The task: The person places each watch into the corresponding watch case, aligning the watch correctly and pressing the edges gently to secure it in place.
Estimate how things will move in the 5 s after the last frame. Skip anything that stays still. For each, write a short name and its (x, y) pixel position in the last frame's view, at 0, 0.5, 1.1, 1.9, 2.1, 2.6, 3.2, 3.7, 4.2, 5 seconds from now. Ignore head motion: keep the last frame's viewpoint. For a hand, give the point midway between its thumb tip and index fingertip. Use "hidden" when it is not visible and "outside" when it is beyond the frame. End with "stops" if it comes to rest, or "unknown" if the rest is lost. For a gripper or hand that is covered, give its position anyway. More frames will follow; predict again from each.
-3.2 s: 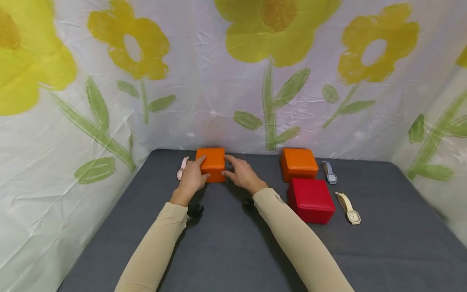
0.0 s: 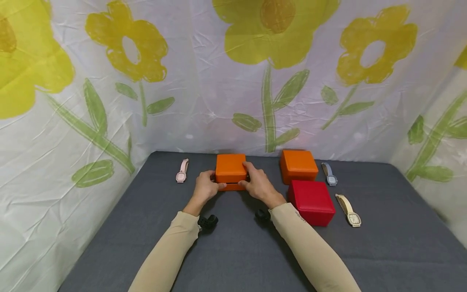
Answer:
orange watch case: (231, 173) (230, 171) (230, 170) (230, 170) (230, 169) (229, 165) stops
left hand: (219, 178) (218, 177) (217, 175) (217, 175) (216, 176) (215, 171) (216, 174) (218, 175) (218, 175) (207, 171)
right hand: (237, 171) (235, 171) (234, 173) (232, 160) (232, 155) (229, 151) (229, 149) (232, 140) (232, 138) (237, 146)

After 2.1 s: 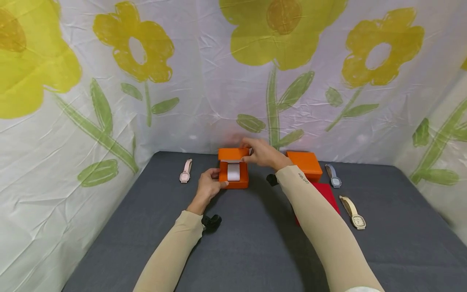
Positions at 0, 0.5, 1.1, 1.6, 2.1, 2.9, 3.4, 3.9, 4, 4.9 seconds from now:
left hand: (220, 176) (219, 172) (220, 174) (221, 176) (221, 176) (210, 172) (192, 167) (183, 175) stops
right hand: (236, 155) (233, 152) (233, 149) (236, 141) (236, 139) (241, 147) (231, 165) (229, 173) stops

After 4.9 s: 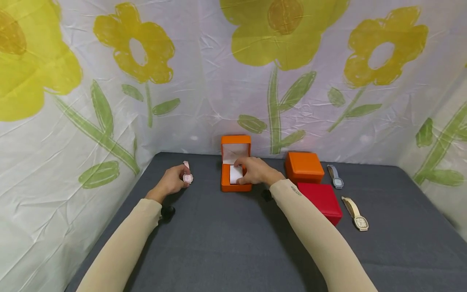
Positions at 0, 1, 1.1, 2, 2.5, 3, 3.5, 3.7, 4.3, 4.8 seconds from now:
pink wristwatch: (188, 177) (205, 171) (210, 171) (224, 174) (226, 176) (228, 176) (226, 176) (226, 176) (228, 175) (230, 175)
left hand: (186, 179) (203, 171) (207, 171) (221, 173) (223, 176) stops

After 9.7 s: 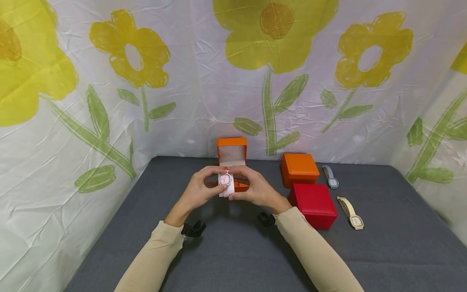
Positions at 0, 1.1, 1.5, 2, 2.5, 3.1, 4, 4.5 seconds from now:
pink wristwatch: (225, 179) (228, 180) (228, 181) (228, 175) stops
white watch cushion: (228, 186) (229, 184) (230, 185) (231, 180) (230, 177) stops
right hand: (225, 185) (227, 183) (227, 184) (229, 178) (228, 175) stops

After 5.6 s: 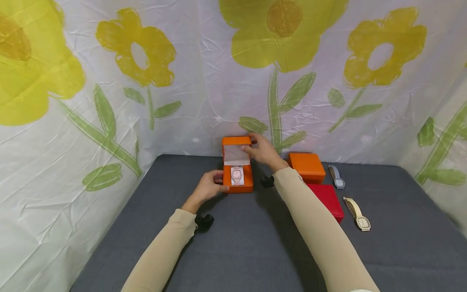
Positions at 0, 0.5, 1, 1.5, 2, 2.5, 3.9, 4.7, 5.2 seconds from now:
orange watch case: (237, 165) (237, 166) (237, 168) (238, 172) stops
right hand: (240, 140) (240, 140) (241, 148) (242, 157) (241, 162) (239, 173) (241, 179) (245, 175) (242, 173)

